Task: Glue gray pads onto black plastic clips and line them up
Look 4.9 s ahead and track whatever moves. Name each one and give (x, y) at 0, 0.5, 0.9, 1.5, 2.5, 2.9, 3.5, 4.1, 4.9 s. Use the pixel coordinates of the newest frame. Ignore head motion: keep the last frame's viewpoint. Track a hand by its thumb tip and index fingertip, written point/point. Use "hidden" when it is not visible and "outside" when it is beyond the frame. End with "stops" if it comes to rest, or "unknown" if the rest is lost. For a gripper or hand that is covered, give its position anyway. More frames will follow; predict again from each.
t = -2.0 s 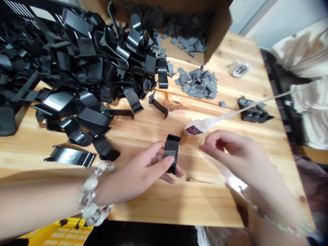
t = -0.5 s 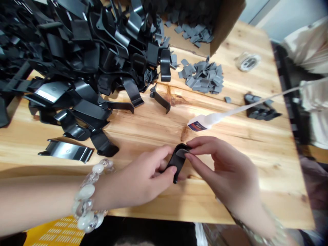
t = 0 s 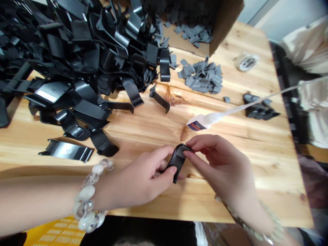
black plastic clip: (177, 162) (177, 162) (178, 164) (178, 162) (175, 151) (187, 156) (255, 136) stops
gray pad: (182, 152) (182, 153) (182, 155) (183, 152) (179, 140) (190, 145) (253, 127) stops
black plastic clip: (160, 100) (160, 100) (160, 100) (160, 100) (160, 100) (160, 100) (160, 100) (160, 100) (186, 139)
left hand: (179, 169)/(187, 161) (179, 171)/(187, 163) (179, 172)/(187, 164) (179, 168)/(187, 161) (178, 156)/(183, 150) (181, 166)/(186, 156) (180, 173)/(185, 169) (177, 179)/(187, 178) (188, 141)/(182, 142)
right hand: (188, 153)/(192, 152) (184, 154)/(185, 149) (185, 155)/(186, 154) (187, 155)/(186, 149) (182, 150)/(181, 151) (200, 154)/(200, 159) (265, 130)/(266, 139) unknown

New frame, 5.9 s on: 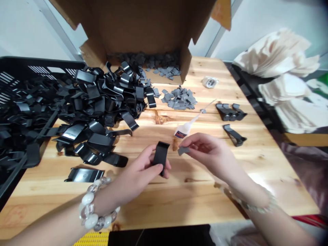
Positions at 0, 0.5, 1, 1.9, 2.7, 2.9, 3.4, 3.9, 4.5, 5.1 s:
black plastic clip: (160, 157) (161, 161) (159, 160) (163, 162) (165, 161) (165, 161) (163, 163) (163, 164) (158, 155) (163, 161)
gray pad: (183, 150) (172, 165) (171, 166) (179, 158) (165, 167) (165, 168) (163, 165) (163, 166) (157, 157) (163, 163)
white glue bottle with long nozzle: (183, 131) (183, 131) (183, 131) (183, 131) (183, 131) (183, 131) (183, 131) (184, 130) (208, 134) (231, 141)
left hand: (164, 163)/(168, 156) (169, 168)/(168, 155) (166, 168)/(166, 156) (166, 169)/(170, 156) (169, 170)/(173, 155) (170, 169)/(173, 156) (166, 163)/(172, 168) (165, 163)/(170, 166) (161, 155)/(162, 162) (165, 161)/(167, 167)
right hand: (184, 148)/(184, 147) (180, 162)/(174, 164) (179, 165)/(172, 160) (177, 160)/(172, 157) (167, 167)/(169, 167) (167, 167)/(169, 167) (192, 139)/(198, 137) (180, 137)/(178, 132) (205, 135)/(209, 130) (230, 141)/(230, 131)

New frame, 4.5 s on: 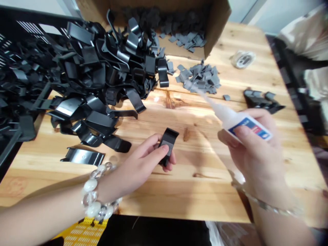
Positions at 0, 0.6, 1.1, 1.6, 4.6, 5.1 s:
black plastic clip: (168, 145) (174, 153) (173, 151) (173, 151) (170, 152) (170, 153)
gray pad: (167, 147) (172, 155) (172, 154) (171, 154) (169, 155) (170, 156)
white glue bottle with long nozzle: (243, 126) (275, 139) (273, 140) (270, 140) hidden hidden
left hand: (171, 145)/(172, 153) (176, 153)/(177, 160) (175, 152)/(176, 159) (175, 152)/(176, 158) (175, 155)/(174, 158) (175, 157)/(173, 160)
right hand: (239, 127)/(243, 121) (273, 140)/(280, 126) (274, 141)/(282, 128) (271, 140)/(281, 127) unknown

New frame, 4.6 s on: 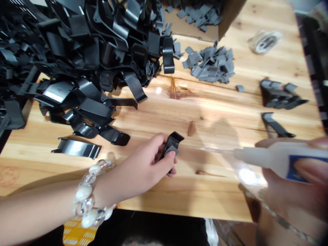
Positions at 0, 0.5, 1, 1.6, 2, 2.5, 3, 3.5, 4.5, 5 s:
black plastic clip: (172, 148) (173, 148) (172, 143) (172, 145) (169, 142) (170, 142) (171, 144) (172, 145) (178, 150) (180, 152)
gray pad: (171, 151) (172, 152) (171, 146) (170, 147) (168, 143) (170, 144) (170, 146) (170, 147) (192, 146) (202, 145)
white glue bottle with long nozzle: hidden hidden (297, 118) (226, 111) (249, 114) (252, 103) (224, 111) (217, 113) stops
left hand: (178, 152)/(176, 154) (178, 153)/(175, 157) (176, 145)/(178, 154) (172, 144)/(179, 156) (173, 140)/(177, 150) (172, 142)/(176, 152) (173, 144)/(176, 153) (175, 145)/(177, 153) (177, 157)/(187, 142) (178, 155)/(187, 143)

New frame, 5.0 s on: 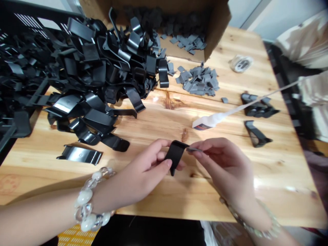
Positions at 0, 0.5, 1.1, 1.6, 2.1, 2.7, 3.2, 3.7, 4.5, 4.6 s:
black plastic clip: (175, 156) (174, 159) (174, 163) (173, 165) (169, 175) (169, 174) (172, 173) (168, 175) (178, 179) (180, 181)
gray pad: (193, 149) (182, 151) (179, 153) (178, 155) (174, 159) (172, 161) (175, 158) (173, 160) hidden hidden
left hand: (173, 158)/(181, 148) (179, 164)/(188, 153) (178, 169)/(185, 161) (176, 170)/(185, 159) (175, 160)/(178, 160) (172, 159)/(171, 159) (172, 161)/(166, 162) (169, 165)/(163, 166) (178, 165)/(163, 162) (180, 162)/(163, 159)
right hand: (194, 154)/(197, 151) (187, 156)/(190, 155) (181, 155)/(186, 151) (179, 160)/(182, 155) (173, 166)/(178, 161) (175, 160)/(176, 158) (175, 162)/(174, 162) (178, 169)/(171, 165) (182, 170)/(171, 165) (184, 167)/(171, 161)

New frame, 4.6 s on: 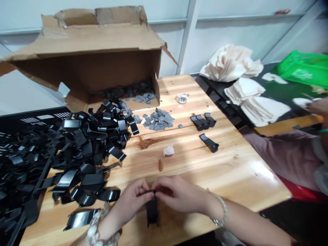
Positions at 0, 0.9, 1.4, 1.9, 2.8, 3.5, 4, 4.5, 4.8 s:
black plastic clip: (152, 209) (165, 186) (223, 137) (214, 137) (216, 137) (216, 141) stops
gray pad: hidden hidden (219, 131) (210, 132) (211, 133) (210, 135) stops
white glue bottle with long nozzle: (169, 151) (169, 151) (169, 151) (169, 151) (169, 151) (169, 149) (172, 153) (176, 157) (173, 157)
left hand: (156, 192)/(147, 194) (160, 197)/(151, 195) (166, 221)/(165, 219) (165, 218)/(165, 218) (165, 217)/(166, 218) (156, 145)/(156, 140) (163, 136)/(159, 129) (130, 167)/(135, 161) (116, 166)/(119, 170)
right hand: (159, 196)/(151, 194) (165, 198)/(164, 189) (224, 131)/(221, 133) (214, 133)/(213, 131) (220, 138)/(221, 137) (165, 161)/(166, 155) unknown

